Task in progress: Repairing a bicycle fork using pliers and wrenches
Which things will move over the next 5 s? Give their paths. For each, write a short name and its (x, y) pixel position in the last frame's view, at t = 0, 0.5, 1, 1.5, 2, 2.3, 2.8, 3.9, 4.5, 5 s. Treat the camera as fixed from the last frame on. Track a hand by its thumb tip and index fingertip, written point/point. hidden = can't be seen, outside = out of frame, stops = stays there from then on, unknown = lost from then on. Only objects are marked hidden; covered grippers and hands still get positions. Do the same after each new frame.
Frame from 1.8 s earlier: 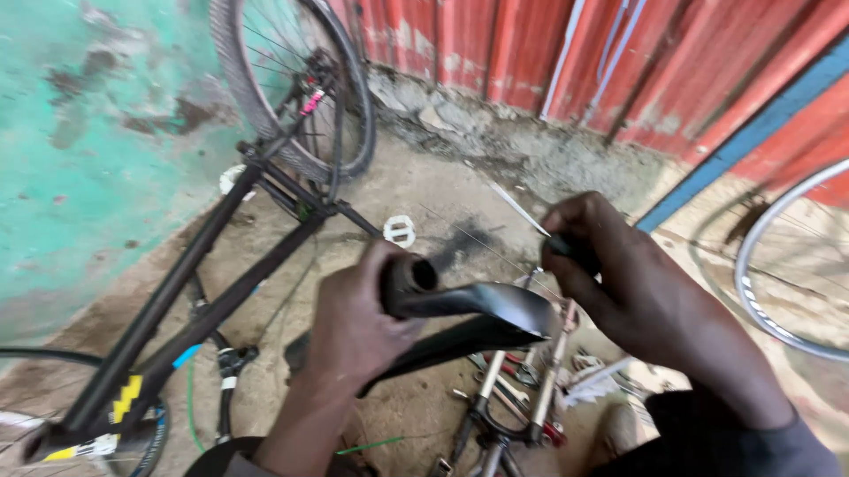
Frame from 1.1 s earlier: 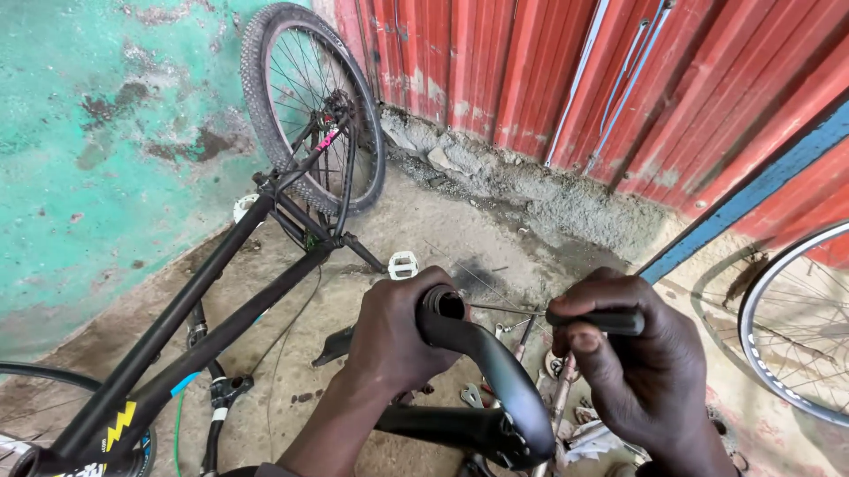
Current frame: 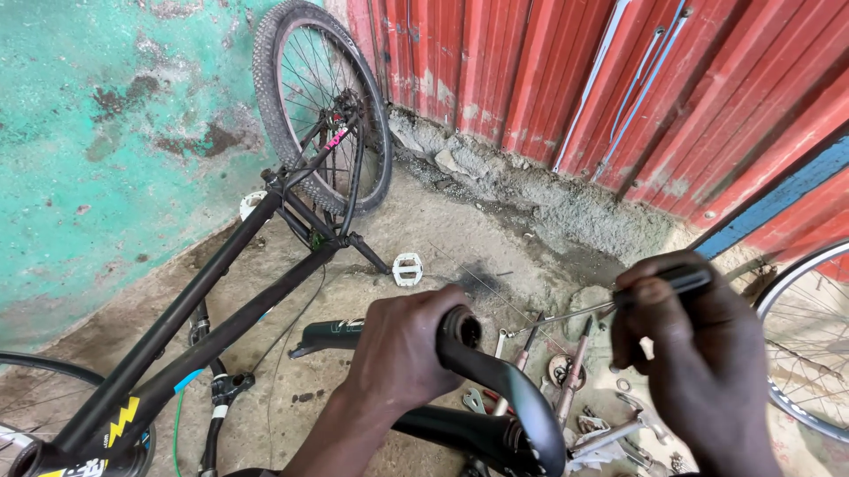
black suspension fork lowers: (484, 382) (473, 400) (477, 413) (482, 409) (485, 414) (482, 413) (503, 427) (494, 420) (498, 419) (499, 428)
black-handled screwdriver: (617, 301) (583, 296) (572, 305) (573, 305) (564, 307) (597, 294) (549, 351) (584, 340) (546, 361) (547, 361)
left hand: (480, 337)/(464, 328) (492, 347)/(489, 313) (494, 375)/(488, 338) (500, 357)/(493, 325) (501, 365)/(498, 335) (501, 375)/(493, 339) (514, 393)/(493, 363) (513, 364)/(490, 346) (514, 351)/(499, 354) (517, 375)/(521, 357)
right hand: (637, 290)/(621, 290) (615, 282)/(589, 281) (608, 280)/(580, 293) (611, 278)/(586, 296) (597, 279)/(575, 300) (638, 268)/(608, 285) (497, 375)/(499, 350) (540, 355)/(543, 363) (512, 417)/(530, 378) (512, 412)/(525, 373)

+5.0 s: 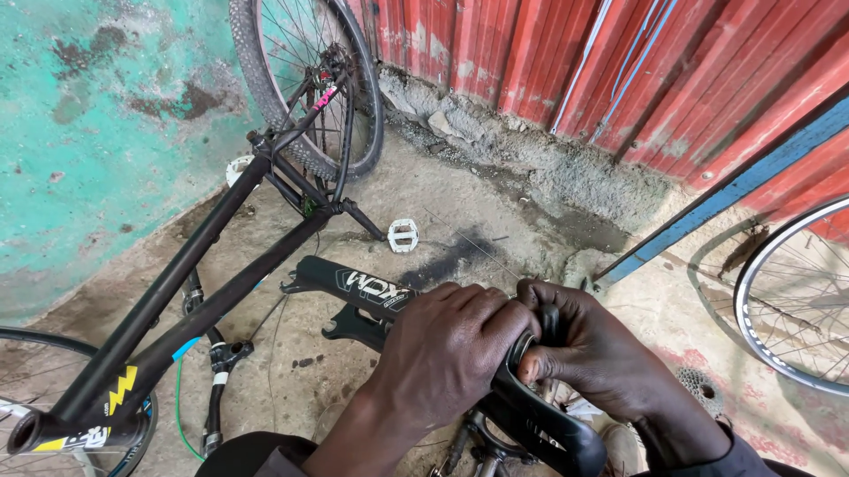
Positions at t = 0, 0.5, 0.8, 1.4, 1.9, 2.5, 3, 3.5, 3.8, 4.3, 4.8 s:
black suspension fork lowers: (501, 391) (465, 362) (437, 373) (419, 392) (365, 379) (413, 394) (464, 398) (482, 392) (438, 422) (417, 417) (405, 393)
black-handled screwdriver: (549, 323) (565, 288) (582, 336) (538, 347) (508, 360) hidden hidden hidden hidden hidden hidden
left hand: (519, 338)/(523, 320) (466, 292)/(447, 271) (429, 271)/(410, 250) (395, 249)/(376, 238) (374, 238)/(361, 231) (410, 262)/(389, 241) (458, 299)/(436, 288) (440, 295)/(418, 283) (420, 286)/(401, 272) (403, 275)/(386, 267) (387, 269)/(367, 259)
right hand: (514, 375)/(526, 336) (525, 317)/(518, 312) (574, 453)/(521, 351) (521, 443)/(469, 350) (465, 401)/(445, 331) (527, 394)/(488, 339) (537, 335)/(485, 339) (552, 341)/(492, 353) (543, 333)/(487, 350) (541, 329)/(487, 350) (494, 340)/(470, 379)

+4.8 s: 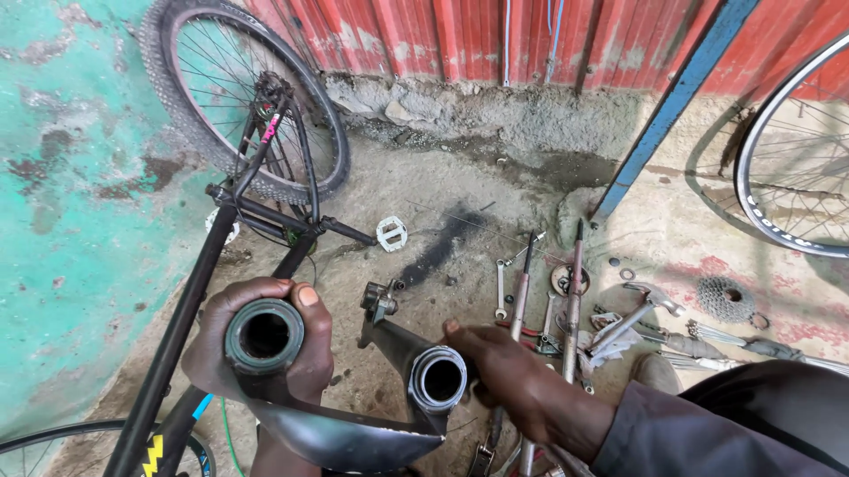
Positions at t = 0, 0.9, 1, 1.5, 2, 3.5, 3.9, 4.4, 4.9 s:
black suspension fork lowers: (365, 404) (375, 383) (390, 391) (484, 268) (444, 213) (441, 185) (402, 200) (430, 211) (417, 223)
black-handled screwdriver: hidden (473, 410) (469, 418) hidden hidden hidden (531, 207) (511, 207) (507, 224)
left hand: (304, 293)/(280, 290) (319, 283)/(297, 281) (341, 284)/(315, 283) (301, 230)/(357, 235) (409, 230)/(409, 230) (405, 206)/(406, 208) (345, 185)/(359, 194) (387, 230)/(387, 231) (390, 228)/(391, 227)
right hand: (454, 321)/(441, 366) (456, 292)/(413, 344) (452, 287)/(415, 318) (502, 202)/(470, 213) (476, 154)/(436, 168) (508, 152)/(474, 166) (503, 225)/(482, 204) (481, 191)/(457, 165) (470, 196)/(441, 184)

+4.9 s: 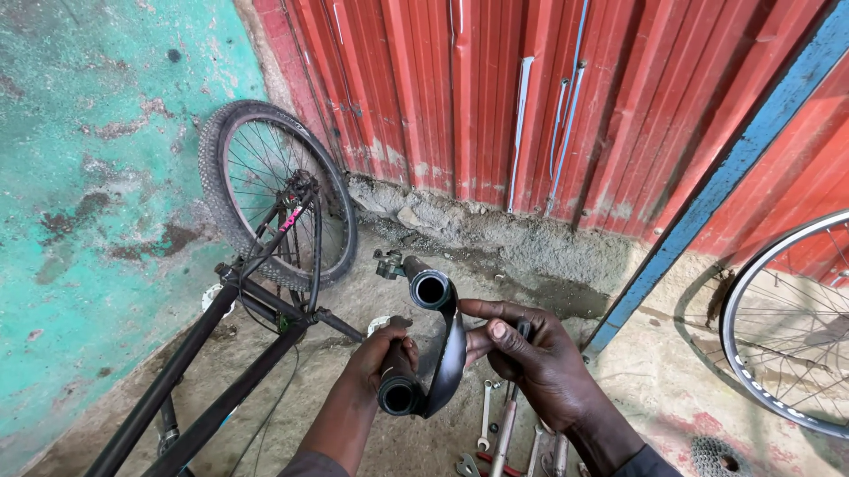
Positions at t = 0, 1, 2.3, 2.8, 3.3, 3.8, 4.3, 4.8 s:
black suspension fork lowers: (431, 334) (437, 313) (382, 280) (374, 307) (395, 308) (400, 306) (429, 343) (426, 356)
black-handled screwdriver: (519, 355) (535, 323) (519, 315) (519, 304) (514, 301) (501, 276) (494, 272) (497, 279)
small tan rubber bumper ring: hidden hidden (508, 323) (501, 303) (512, 296) (496, 295) (500, 286) (509, 290)
left hand: (403, 331)/(403, 329) (392, 320)/(394, 322) (339, 282)/(332, 292) (324, 299)/(318, 306) (329, 307)/(328, 320) (339, 304)/(338, 318) (384, 327)/(384, 330) (390, 329)/(400, 333)
right hand: (488, 325)/(462, 307) (554, 285)/(519, 314) (522, 305)/(514, 296) (507, 310)/(510, 286) (524, 294)/(511, 279) (509, 304)/(504, 279) (512, 295)/(500, 270) (524, 297)/(504, 276)

